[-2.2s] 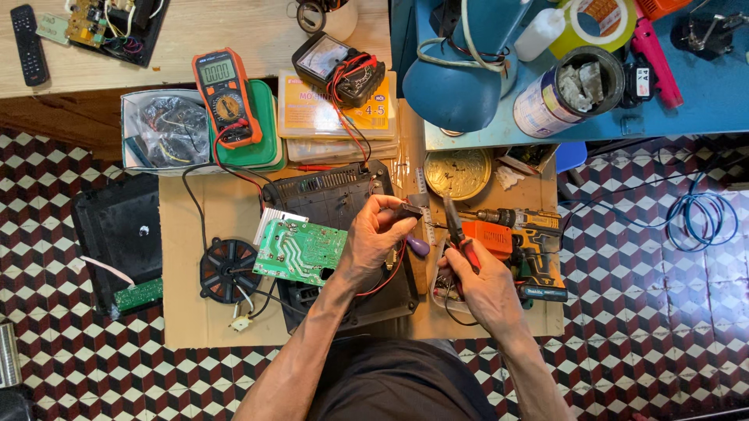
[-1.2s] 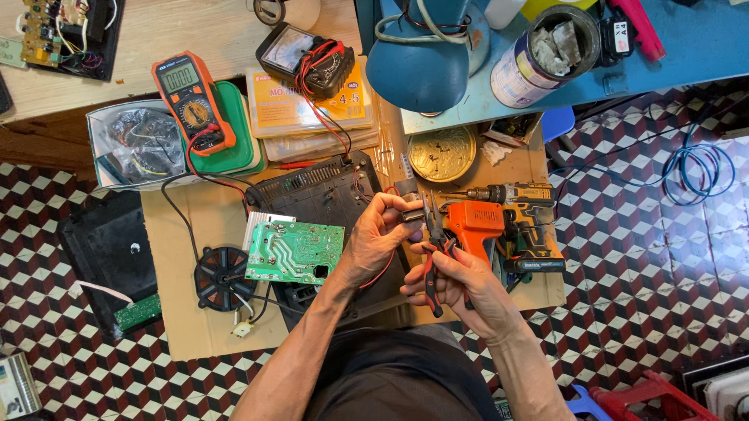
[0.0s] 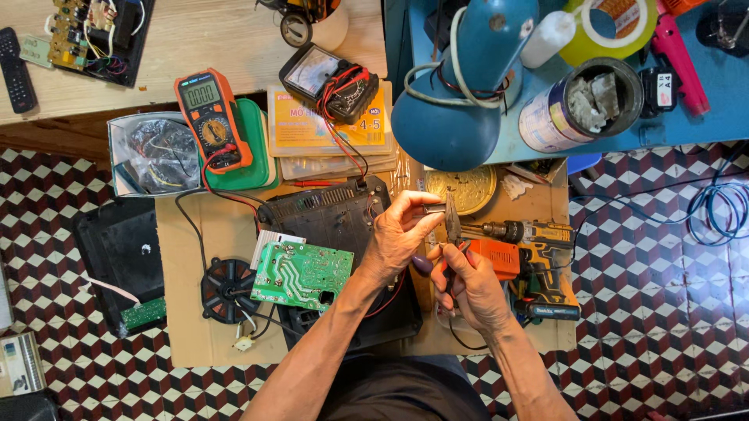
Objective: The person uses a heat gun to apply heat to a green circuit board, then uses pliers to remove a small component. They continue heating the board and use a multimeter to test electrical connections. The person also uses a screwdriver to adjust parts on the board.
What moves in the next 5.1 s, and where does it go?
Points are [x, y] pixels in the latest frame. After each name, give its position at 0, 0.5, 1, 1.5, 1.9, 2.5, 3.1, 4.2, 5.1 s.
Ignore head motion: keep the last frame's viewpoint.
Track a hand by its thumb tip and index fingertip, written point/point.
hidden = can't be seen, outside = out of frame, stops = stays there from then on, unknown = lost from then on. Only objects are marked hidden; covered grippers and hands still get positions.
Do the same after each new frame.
red and black needle-nose pliers: [453, 240] [452, 214] [455, 219] [456, 218] [466, 202] [471, 201] [475, 204] [494, 220] [432, 299]
small black rectangular capacitor: [433, 209] [431, 192] [437, 187] [425, 189] [435, 190] [444, 192] [447, 196] [446, 223] [424, 236]
left hand: [438, 218]/[436, 200] [432, 186]/[434, 172] [440, 187]/[444, 170] [431, 189]/[428, 174] [437, 196]/[428, 186] [442, 205]/[433, 194] [445, 211]/[436, 201] [420, 220]/[436, 228] [436, 245]/[431, 230]
right hand: [452, 247]/[433, 257] [445, 220]/[430, 227] [448, 224]/[435, 231] [459, 227]/[437, 219] [453, 193]/[452, 184] [457, 191]/[454, 189] [460, 200]/[461, 199] [466, 221]/[471, 218] [438, 302]/[417, 305]

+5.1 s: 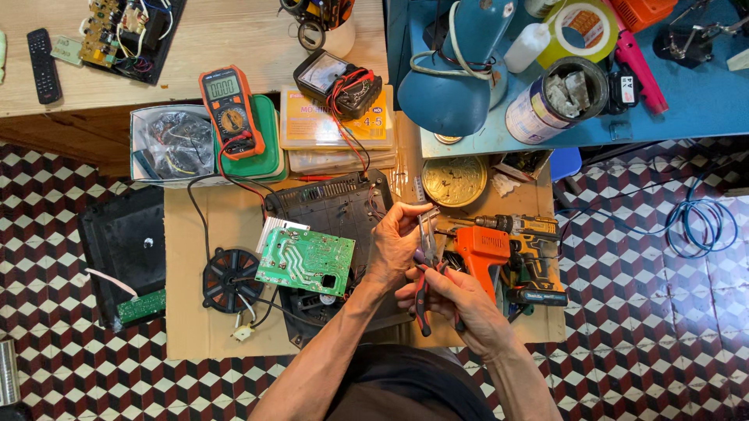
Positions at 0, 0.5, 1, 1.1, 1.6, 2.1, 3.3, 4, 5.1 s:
red and black needle-nose pliers: [429, 267] [427, 264] [453, 276] [470, 289] [440, 281] hidden [425, 279] stops
small black rectangular capacitor: [421, 215] [420, 217] [408, 221] [379, 224] [292, 276] [270, 337] hidden hidden hidden
red multimeter probe: hidden hidden hidden [388, 221] [388, 221] [388, 221] [523, 283] [335, 319] [444, 243]
left hand: [432, 222]/[428, 210] [427, 223]/[422, 212] [413, 228]/[408, 216] [381, 226]/[381, 215] [297, 277]/[298, 265] [268, 332]/[266, 324] [361, 316]/[357, 302] [299, 354]/[297, 342] [302, 352]/[304, 328]
right hand: [435, 269]/[416, 277] [432, 265]/[415, 279] [457, 279]/[439, 288] [463, 288]/[457, 314] [436, 285]/[442, 279] [398, 251]/[394, 233] [499, 299]/[488, 288] [328, 339]/[322, 343] [428, 240]/[411, 223]

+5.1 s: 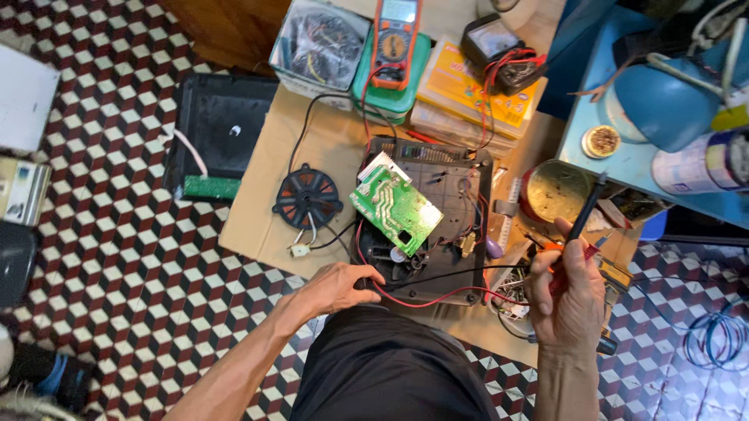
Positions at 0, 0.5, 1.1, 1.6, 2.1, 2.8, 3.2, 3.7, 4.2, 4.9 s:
small black rectangular capacitor: hidden [525, 210] [539, 192] [526, 185] [527, 189] [530, 224] [542, 225] [539, 229] [535, 230] [510, 215]
red multimeter probe: [582, 257] [594, 299] [577, 259] [539, 252] [524, 252] [548, 233] [558, 238] [555, 236] [549, 234] [539, 233]
black multimeter probe: [586, 210] [592, 267] [573, 232] [538, 227] [525, 227] [496, 248] [471, 250] [495, 243] [497, 244] [482, 231]
left hand: [374, 299]/[378, 278] [519, 201]/[530, 197] [542, 201]/[544, 196] [532, 188]/[526, 191] [534, 197]/[523, 191] [522, 233]/[522, 221] [483, 226]/[484, 231] [516, 233]/[518, 238] [518, 237]/[517, 247] [493, 223]/[494, 228]
right hand: [581, 247]/[561, 225] [581, 286]/[567, 272] [574, 248]/[561, 236] [537, 245]/[530, 233] [522, 242]/[515, 229] [556, 232]/[540, 223] [555, 233]/[545, 233] [557, 232]/[545, 224] [549, 232]/[539, 221] [556, 229]/[534, 223]

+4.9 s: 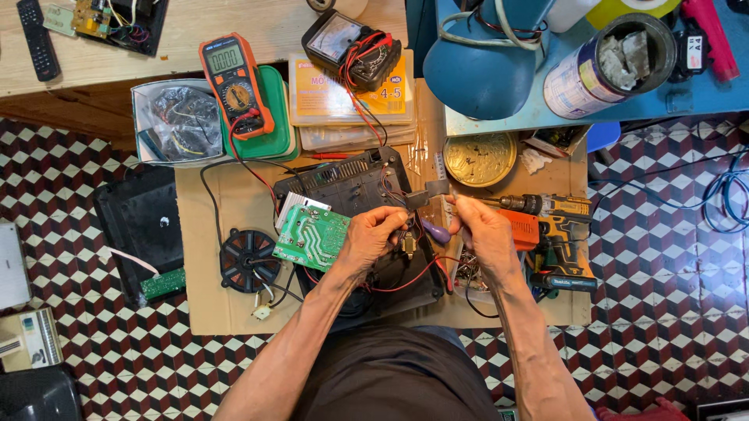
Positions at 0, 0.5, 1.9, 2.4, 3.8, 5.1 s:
small black rectangular capacitor: [417, 200] [413, 200] [384, 202] [377, 211] [380, 215] [370, 214]
red multimeter probe: [456, 203] [442, 217] [418, 213] [411, 221] [411, 226] [404, 224]
black multimeter probe: [398, 227] [395, 226] [349, 222] [340, 230] [345, 231] [334, 232]
left hand: [403, 215]/[410, 218] [398, 215]/[404, 217] [357, 213]/[358, 205] [346, 224]/[348, 214] [351, 224]/[353, 214] [341, 228]/[342, 216]
right hand: [461, 199]/[444, 198] [434, 215]/[423, 204] [411, 211]/[404, 202] [408, 219]/[400, 207] [409, 227]/[402, 214] [406, 225]/[397, 211]

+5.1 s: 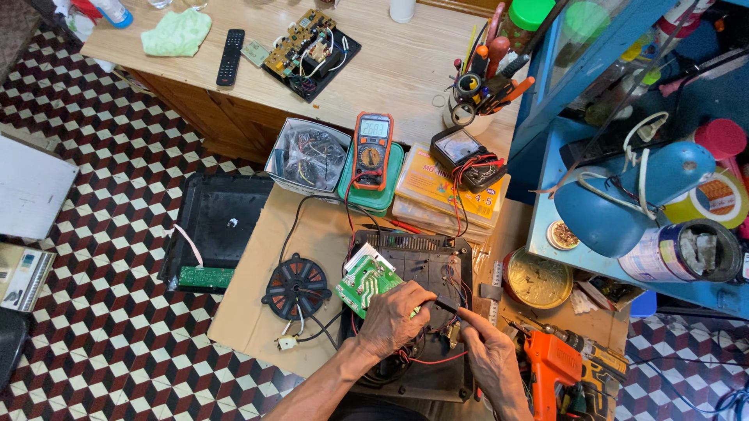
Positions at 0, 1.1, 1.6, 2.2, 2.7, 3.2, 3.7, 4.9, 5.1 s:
small black rectangular capacitor: [446, 305] [454, 310] [455, 310] [455, 312] [454, 312] [458, 312] [478, 304] [533, 265] [533, 266]
red multimeter probe: [466, 326] [472, 333] [473, 333] [473, 334] [472, 335] [475, 334] [493, 331] [544, 292] [543, 292]
black multimeter probe: [418, 310] [424, 316] [425, 316] [425, 317] [425, 318] [430, 317] [451, 308] [506, 269] [504, 269]
left hand: [425, 309]/[430, 298] [432, 314]/[437, 303] [432, 313]/[438, 303] [433, 315]/[438, 304] [433, 316]/[437, 306] [436, 314]/[441, 305] [461, 311]/[464, 301] [519, 263]/[522, 256] [518, 264]/[521, 258]
right hand: [468, 328]/[462, 312] [473, 334]/[466, 317] [474, 334]/[466, 317] [474, 336]/[466, 318] [474, 337]/[466, 320] [477, 337]/[469, 320] [496, 333]/[489, 316] [545, 284]/[538, 271] [544, 284]/[538, 271]

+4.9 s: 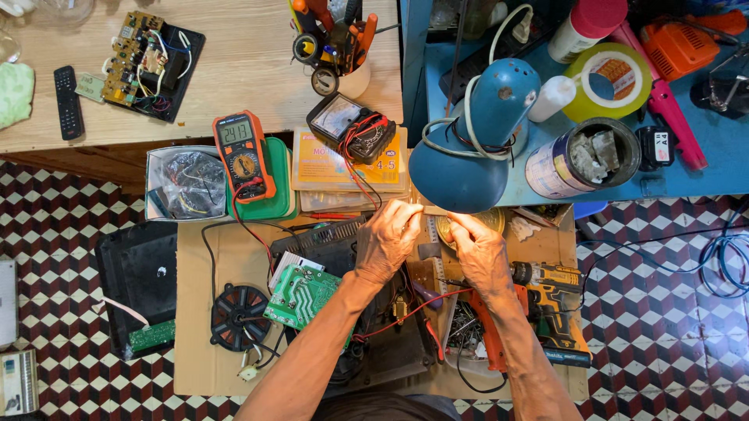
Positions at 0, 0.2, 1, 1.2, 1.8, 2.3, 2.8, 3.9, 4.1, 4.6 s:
small black rectangular capacitor: [435, 210] [435, 212] [433, 214] [433, 214] [434, 215] [427, 214] [381, 269] [286, 310] [269, 312] [285, 308]
red multimeter probe: [458, 233] [457, 233] [454, 234] [455, 235] [455, 235] [450, 232] [412, 277] [395, 345] [398, 367] [393, 401]
black multimeter probe: [405, 227] [404, 227] [402, 229] [403, 230] [403, 230] [399, 230] [346, 291] [388, 336] [395, 357] [385, 375]
left hand: [417, 216]/[417, 208] [416, 217]/[416, 210] [413, 220]/[415, 213] [414, 220]/[414, 213] [414, 223]/[415, 214] [406, 224]/[408, 216] [353, 284]/[352, 278] [287, 314]/[294, 300] [277, 309]/[286, 301] [272, 313]/[288, 310]
right hand: [455, 225]/[448, 213] [454, 226]/[447, 213] [451, 229]/[446, 214] [452, 229]/[446, 215] [452, 230]/[446, 215] [448, 228]/[439, 214] [409, 274]/[400, 267] [387, 339]/[388, 325] [388, 362]/[392, 345] [381, 376]/[379, 360]

